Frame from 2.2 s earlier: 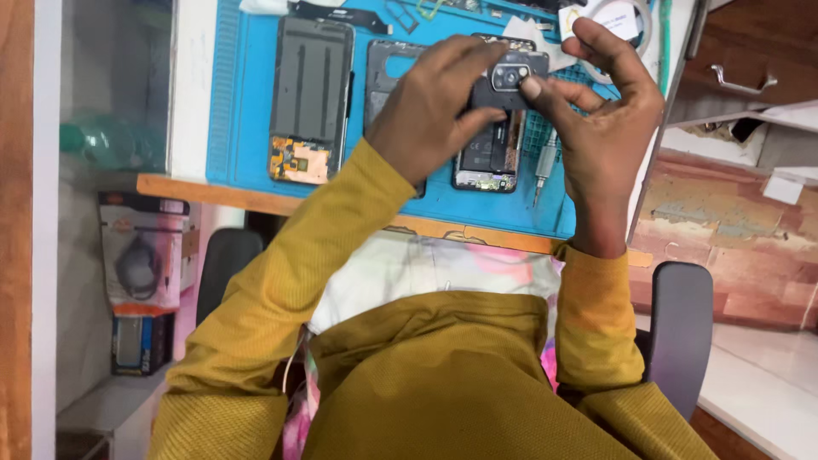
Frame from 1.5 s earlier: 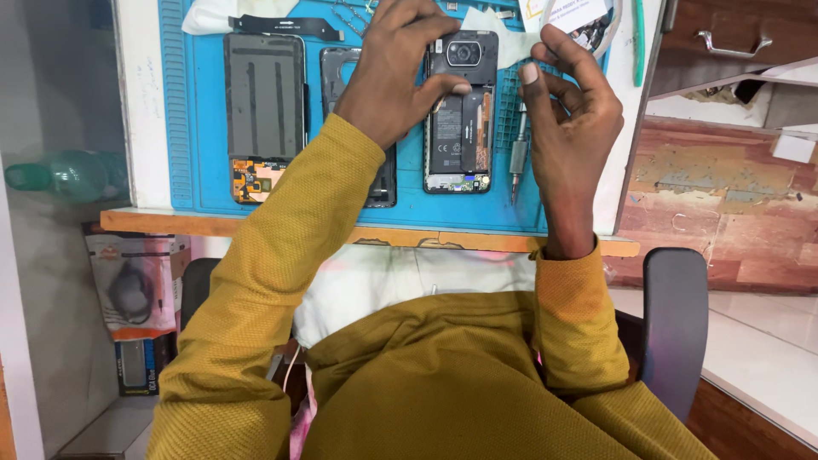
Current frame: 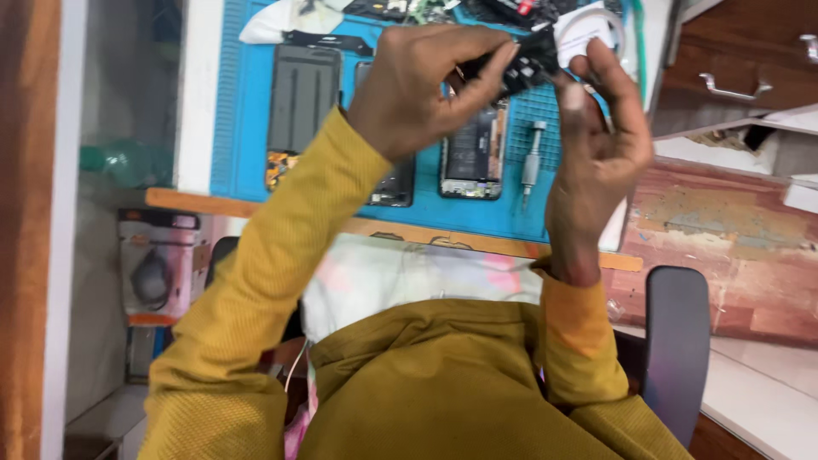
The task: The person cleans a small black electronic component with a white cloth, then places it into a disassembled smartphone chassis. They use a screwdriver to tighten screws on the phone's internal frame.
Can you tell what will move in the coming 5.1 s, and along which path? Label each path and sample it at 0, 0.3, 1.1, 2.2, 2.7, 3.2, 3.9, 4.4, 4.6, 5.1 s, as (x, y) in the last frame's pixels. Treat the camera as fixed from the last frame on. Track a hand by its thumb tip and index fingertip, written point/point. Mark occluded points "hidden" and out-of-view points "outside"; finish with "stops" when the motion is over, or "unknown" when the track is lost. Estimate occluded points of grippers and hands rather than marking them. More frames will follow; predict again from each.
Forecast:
black phone camera cover frame: (521, 64) (526, 155) (515, 205) (446, 240) (423, 247) (417, 244) (408, 216) (405, 211) stops
silver razor blade: hidden (600, 117) (682, 151) hidden (454, 270) (459, 262) (438, 274) stops
left hand: (503, 62)/(505, 43) (490, 159)/(503, 161) (493, 271)/(504, 158) (387, 229)/(451, 237) (376, 206)/(402, 244) (394, 158)/(423, 208) (413, 195)/(441, 225) (416, 200)/(454, 222) (417, 200)/(459, 218) (416, 200)/(471, 210)
right hand: (570, 91)/(599, 48) (573, 124)/(628, 78) (606, 160)/(637, 143) (499, 267)/(482, 257) (468, 280)/(469, 272) (475, 275)/(477, 264) (453, 283)/(460, 280) (457, 279)/(455, 270) stops

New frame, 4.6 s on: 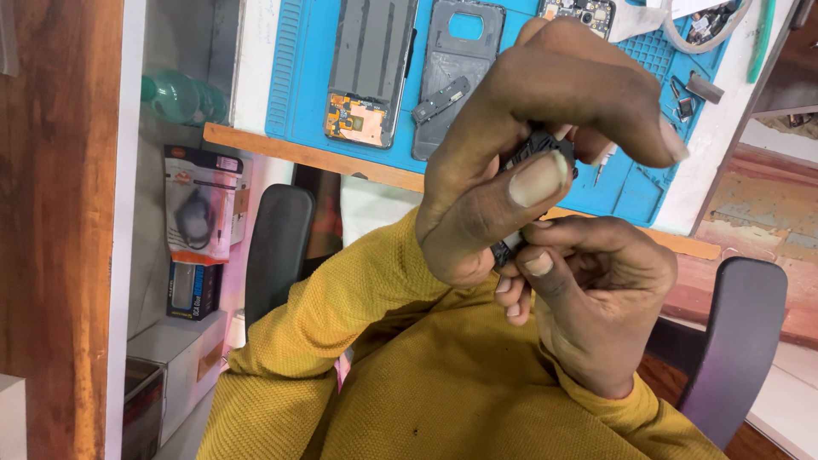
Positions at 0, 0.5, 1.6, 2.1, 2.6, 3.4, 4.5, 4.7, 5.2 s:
black phone camera cover frame: (534, 148) (534, 146) (529, 195) (523, 198) (520, 205) (520, 223) (504, 222) (498, 235) (491, 245)
silver razor blade: (513, 240) (514, 238) (506, 228) (506, 228) (510, 231) (532, 256) (515, 235) stops
left hand: (572, 132)/(600, 166) (570, 133)/(621, 155) (516, 144)/(583, 152) (516, 148)/(553, 154) (516, 156)/(548, 167) (515, 168)/(552, 186) (520, 176)/(562, 183) (516, 176)/(562, 188) (503, 185)/(547, 197)
right hand: (534, 246)/(534, 241) (535, 242)/(534, 236) (528, 243)/(527, 231) (527, 244)/(524, 230) (534, 249)/(529, 233) (556, 269)/(570, 241) (537, 248)/(541, 247) (536, 250)/(542, 257) (533, 249)/(539, 245)

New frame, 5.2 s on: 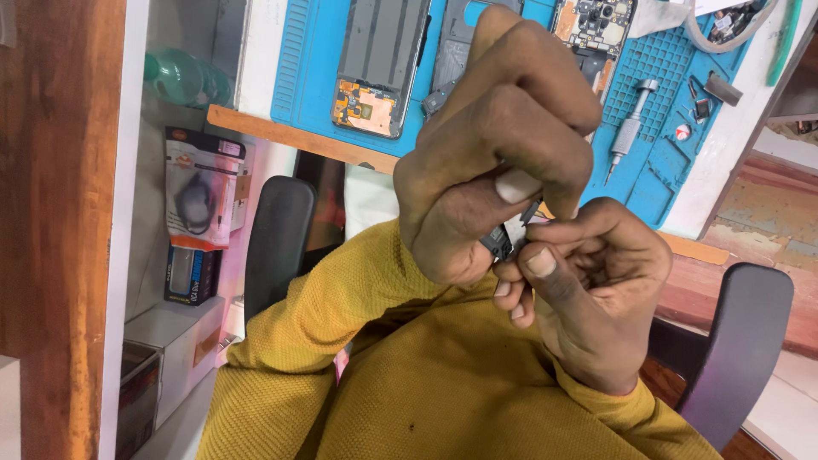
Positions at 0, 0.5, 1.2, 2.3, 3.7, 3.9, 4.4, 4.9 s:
black phone camera cover frame: (501, 238) (499, 248) hidden hidden (497, 178) (501, 176) (501, 219) (514, 183)
left hand: (517, 176)/(561, 190) (515, 192)/(564, 195) (555, 230)/(602, 227) (545, 217)/(592, 209) (518, 190)/(565, 188) (516, 189)/(564, 188) (521, 168)/(558, 166) (508, 136)/(528, 132)
right hand: (538, 245)/(544, 240) (537, 247)/(541, 247) (531, 255)/(537, 244) (532, 250)/(536, 238) (537, 244)/(545, 241) (536, 244)/(541, 252) (525, 248)/(530, 244) (529, 228)/(538, 222)

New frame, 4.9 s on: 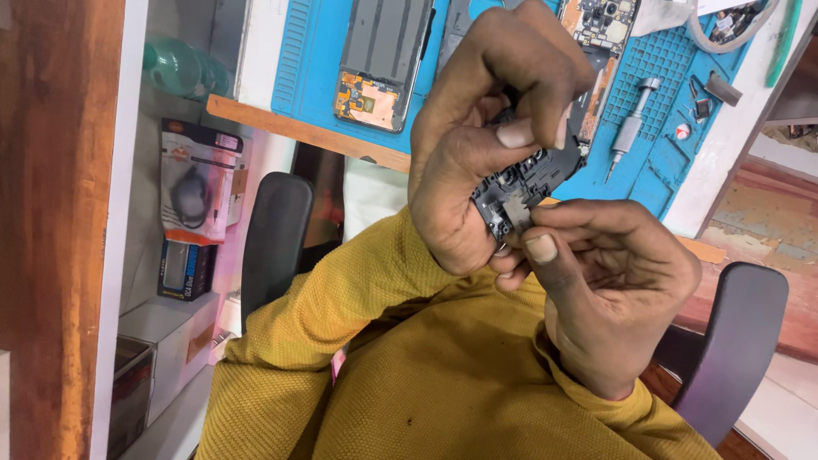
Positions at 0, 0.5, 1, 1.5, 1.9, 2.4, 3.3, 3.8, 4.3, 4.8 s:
black phone camera cover frame: (527, 179) (523, 180) (526, 172) (529, 177) (525, 184) (516, 225) (523, 187) (559, 194) (551, 195) (551, 174)
silver razor blade: (516, 217) (512, 212) (511, 205) (512, 207) (511, 208) (514, 223) (528, 212) (558, 197) (596, 176) (573, 227)
left hand: (522, 131)/(543, 127) (522, 134)/(553, 132) (510, 125)/(539, 128) (511, 141)/(544, 144) (521, 144)/(552, 147) (535, 169)/(561, 176) (516, 136)/(536, 139) (584, 77)/(598, 37) (509, 75)/(634, 144) (558, 103)/(574, 138)
right hand: (536, 226)/(545, 220) (531, 224)/(542, 212) (532, 229)/(537, 222) (536, 227)/(538, 220) (530, 227)/(536, 224) (528, 242)/(533, 235) (546, 224)/(555, 213) (657, 192)/(664, 200) (605, 194)/(625, 138) (611, 226)/(629, 205)

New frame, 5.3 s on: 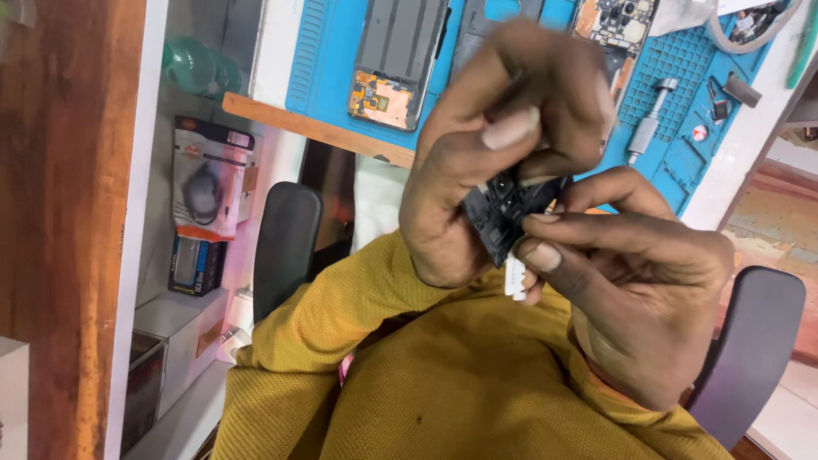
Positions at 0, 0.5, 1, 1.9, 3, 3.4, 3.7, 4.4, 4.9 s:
silver razor blade: (515, 275) (516, 273) (514, 267) (516, 252) (516, 241) (523, 244) (520, 244) (532, 241) (527, 241)
left hand: (504, 121)/(552, 135) (512, 152)/(562, 147) (523, 158)/(565, 163) (511, 161)/(523, 162) (510, 150)/(531, 158) (501, 155)/(520, 162) (511, 158)/(528, 171) (545, 171)/(560, 180) (605, 218)/(606, 217)
right hand: (534, 246)/(532, 220) (538, 246)/(529, 219) (529, 247)/(531, 218) (539, 228)/(533, 215) (525, 212)/(527, 212) (524, 215)/(532, 205) (524, 218)/(530, 207) (541, 208)/(553, 205) (549, 217)/(573, 214)

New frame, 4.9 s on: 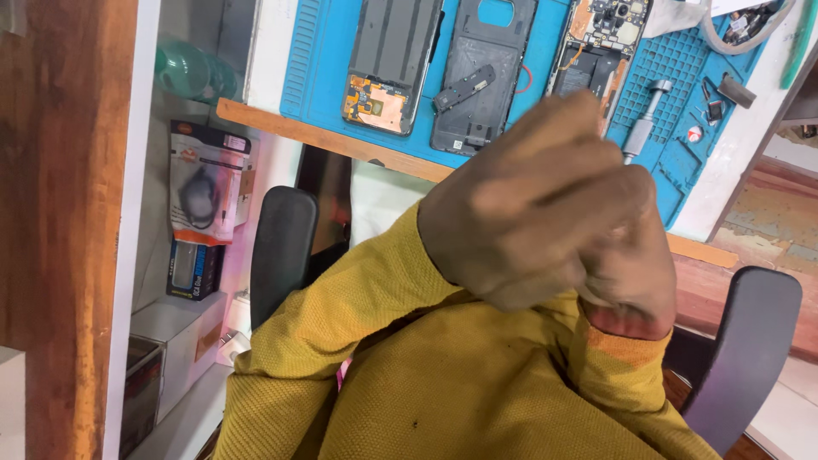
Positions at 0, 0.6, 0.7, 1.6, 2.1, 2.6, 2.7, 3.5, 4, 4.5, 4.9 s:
black phone camera cover frame: hidden (503, 202) (501, 201) (503, 196) (497, 186) (507, 193) (509, 193) (504, 176) (509, 180) (504, 193) (500, 185)
silver razor blade: (525, 242) (517, 242) (522, 255) (516, 252) (507, 242) (517, 241) (517, 241) (514, 234) (516, 232) (517, 248) (521, 228)
left hand: (604, 220)/(605, 219) (496, 149)/(512, 152) (498, 150)/(518, 153) (500, 149)/(520, 151) (476, 139)/(497, 150) (498, 142)/(517, 160) (503, 143)/(521, 161) (493, 124)/(513, 142) (504, 134)/(519, 148) (498, 155)/(514, 153) (485, 133)/(495, 140)
right hand: (548, 217)/(572, 215) (531, 223)/(537, 204) (527, 222)/(531, 200) (514, 221)/(520, 201) (509, 216)/(515, 206) (515, 213)/(525, 213) (516, 210)/(527, 210) (516, 204)/(522, 195) (514, 205)/(523, 201) (515, 213)/(518, 203) (531, 213)/(536, 180)

